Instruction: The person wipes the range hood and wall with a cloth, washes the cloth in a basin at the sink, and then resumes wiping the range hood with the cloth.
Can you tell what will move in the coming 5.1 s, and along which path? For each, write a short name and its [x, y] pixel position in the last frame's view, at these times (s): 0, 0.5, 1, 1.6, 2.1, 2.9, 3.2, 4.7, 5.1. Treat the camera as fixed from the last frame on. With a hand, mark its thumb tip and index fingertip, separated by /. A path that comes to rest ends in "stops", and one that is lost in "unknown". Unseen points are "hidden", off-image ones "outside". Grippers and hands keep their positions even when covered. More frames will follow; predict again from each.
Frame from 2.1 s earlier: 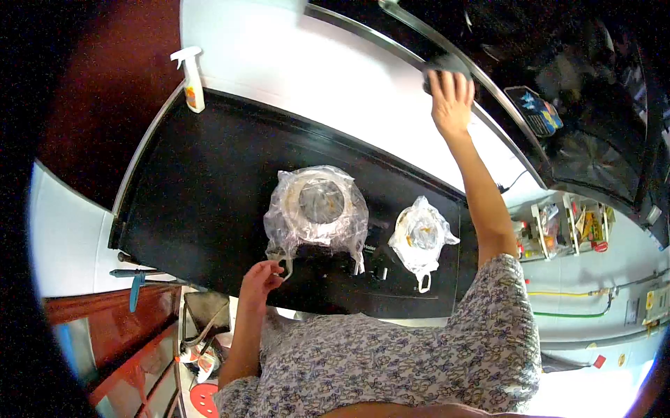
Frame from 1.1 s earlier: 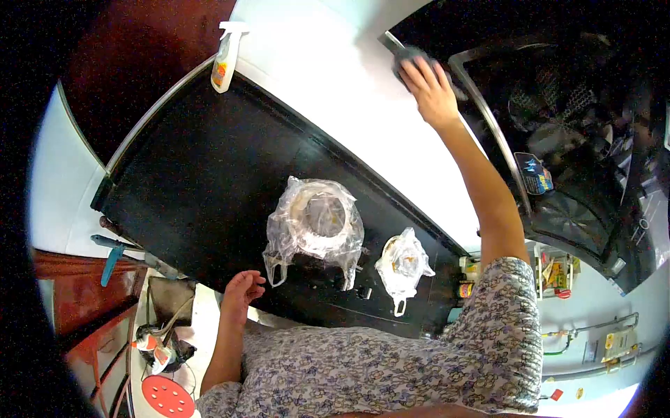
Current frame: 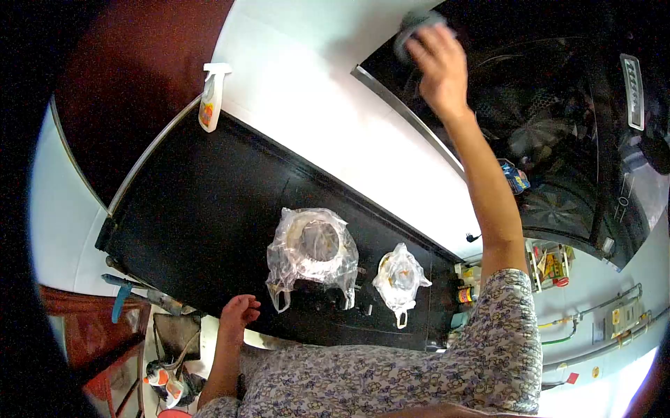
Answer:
dark gray cleaning cloth: [420, 34] [461, 33] [399, 107] [361, 84] [336, 67] [407, 140] [396, 109] [427, 146] [378, 87]
left hand: [245, 298]/[251, 297] [237, 300]/[244, 298] [233, 304]/[239, 301] [233, 300]/[240, 298] [232, 299]/[238, 298] [232, 296]/[238, 295] [228, 293]/[234, 291] [232, 302]/[240, 301] [220, 313]/[227, 311]
right hand: [428, 63]/[409, 41] [464, 65]/[457, 34] [411, 129]/[398, 106] [373, 107]/[356, 87] [348, 82]/[336, 61] [404, 153]/[407, 132] [395, 122]/[398, 102] [446, 149]/[446, 134] [407, 103]/[398, 77]

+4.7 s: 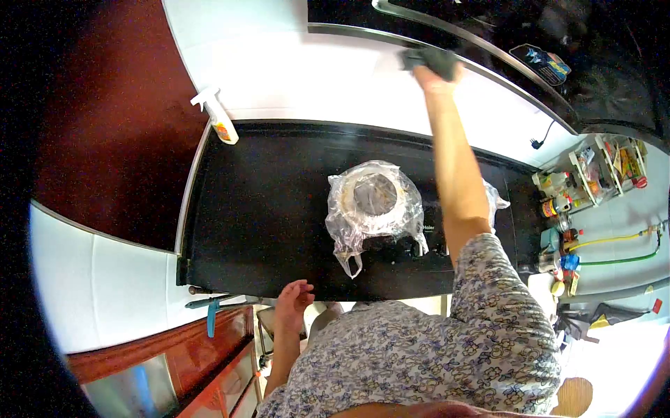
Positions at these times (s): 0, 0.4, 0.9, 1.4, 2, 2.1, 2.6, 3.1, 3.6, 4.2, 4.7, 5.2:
dark gray cleaning cloth: [431, 61] [341, 29] [511, 84] [445, 77] [332, 36] [346, 38] [487, 77] [547, 111] [526, 94] [539, 103] [533, 103] [538, 106]
left hand: [295, 285]/[303, 282] [287, 298]/[294, 294] [365, 268]/[372, 265] [351, 282]/[357, 278] [306, 284]/[311, 279] [313, 277]/[318, 273] [355, 255]/[360, 253] [384, 256]/[388, 254] [378, 246]/[384, 246] [388, 245]/[392, 245] [406, 239]/[409, 241] [413, 245]/[415, 249]
right hand: [455, 56]/[444, 40] [380, 28]/[356, 8] [535, 88]/[521, 65] [461, 71]/[454, 63] [348, 32]/[348, 34] [362, 34]/[359, 36] [499, 84]/[488, 73] [557, 118]/[547, 108] [533, 100]/[520, 99] [547, 107]/[538, 103] [538, 106]/[530, 104] [545, 111]/[534, 113]

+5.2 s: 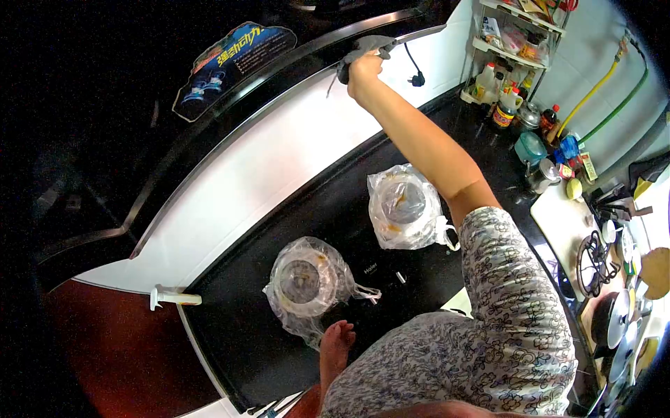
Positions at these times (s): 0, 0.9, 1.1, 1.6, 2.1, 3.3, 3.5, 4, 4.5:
dark gray cleaning cloth: [364, 50] [406, 37] [417, 34] [373, 49] [381, 30] [384, 45] [333, 67] [385, 44] [361, 50]
left hand: [334, 327]/[343, 323] [279, 278]/[287, 271] [304, 262]/[313, 256] [322, 271]/[331, 269] [329, 295]/[338, 292] [310, 322]/[318, 317] [316, 324]/[324, 319] [321, 326]/[329, 320] [325, 329]/[332, 323]
right hand: [374, 48]/[371, 60] [406, 23]/[419, 33] [419, 26]/[421, 25] [361, 66]/[379, 42] [352, 40]/[386, 31] [384, 41]/[390, 39] [337, 74]/[344, 51] [383, 57]/[385, 38] [363, 66]/[366, 42]

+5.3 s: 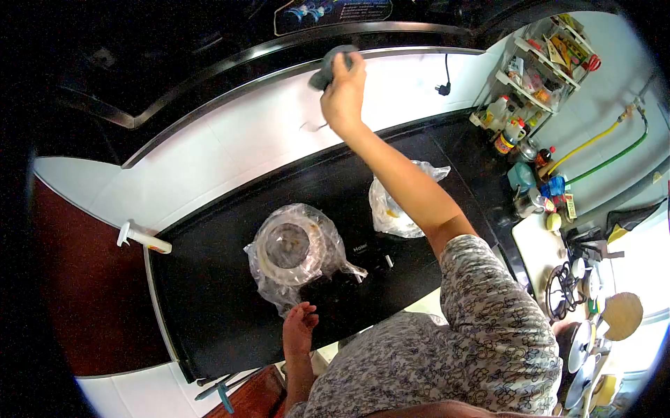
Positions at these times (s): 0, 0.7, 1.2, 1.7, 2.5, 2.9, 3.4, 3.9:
dark gray cleaning cloth: [334, 65] [437, 51] [317, 75] [272, 83] [253, 101] [220, 114] [251, 104] [152, 190]
left hand: [298, 308]/[305, 304] [287, 318]/[295, 314] [301, 305]/[308, 300] [285, 324]/[291, 318] [273, 339]/[278, 333] [270, 346]/[274, 341] [265, 347]/[270, 341] [262, 356]/[266, 351]
right hand: [338, 78]/[346, 56] [440, 51]/[456, 43] [327, 86]/[324, 61] [266, 98]/[282, 69] [267, 109]/[252, 88] [241, 122]/[216, 107] [248, 102]/[259, 81] [172, 155]/[161, 159]

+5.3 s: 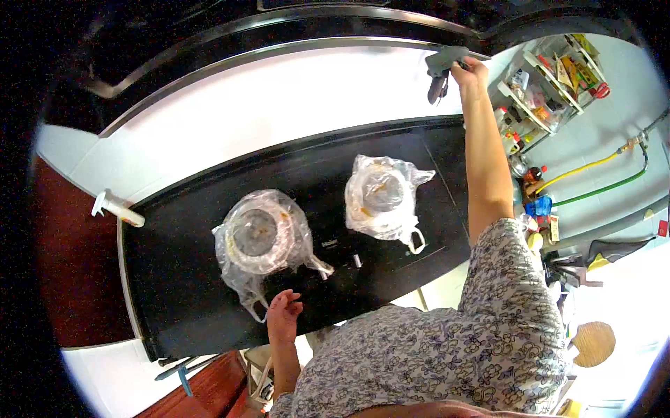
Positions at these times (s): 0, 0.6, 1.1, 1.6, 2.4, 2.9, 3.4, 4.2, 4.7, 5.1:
dark gray cleaning cloth: [445, 65] [471, 61] [433, 53] [444, 54] [461, 74] [433, 56] [219, 73] [350, 46] [151, 201] [250, 262]
left hand: [281, 296]/[288, 291] [316, 275]/[323, 271] [306, 278]/[313, 275] [305, 275]/[311, 272] [304, 270]/[311, 268] [291, 283]/[298, 280] [248, 317]/[254, 313] [251, 325]/[257, 320] [228, 342]/[234, 337] [225, 321]/[236, 311]
right hand: [462, 56]/[456, 51] [491, 59]/[484, 50] [452, 47]/[437, 40] [467, 45]/[458, 38] [482, 63]/[468, 57] [457, 45]/[443, 34] [237, 50]/[231, 57] [352, 32]/[373, 27] [158, 190]/[144, 197] [245, 261]/[245, 249]

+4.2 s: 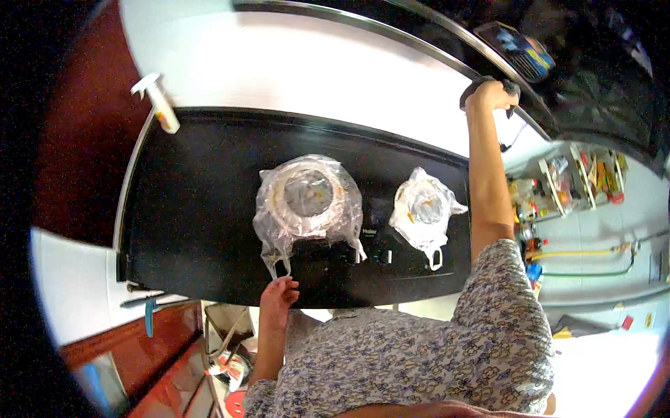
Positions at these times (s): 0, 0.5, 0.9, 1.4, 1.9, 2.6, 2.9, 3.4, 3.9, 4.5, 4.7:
dark gray cleaning cloth: [488, 90] [244, 105] [324, 219] [346, 286] [409, 359] outside outside outside outside outside outside
left hand: [281, 282]/[288, 279] [240, 293]/[247, 290] [258, 270]/[269, 263] [332, 282]/[340, 273] [393, 356]/[402, 342] [434, 416]/[434, 411] outside outside outside outside outside
right hand: [496, 83]/[510, 88] [261, 99]/[240, 96] [323, 215]/[322, 204] [363, 284]/[352, 271] [443, 353]/[430, 345] outside outside outside outside outside unknown

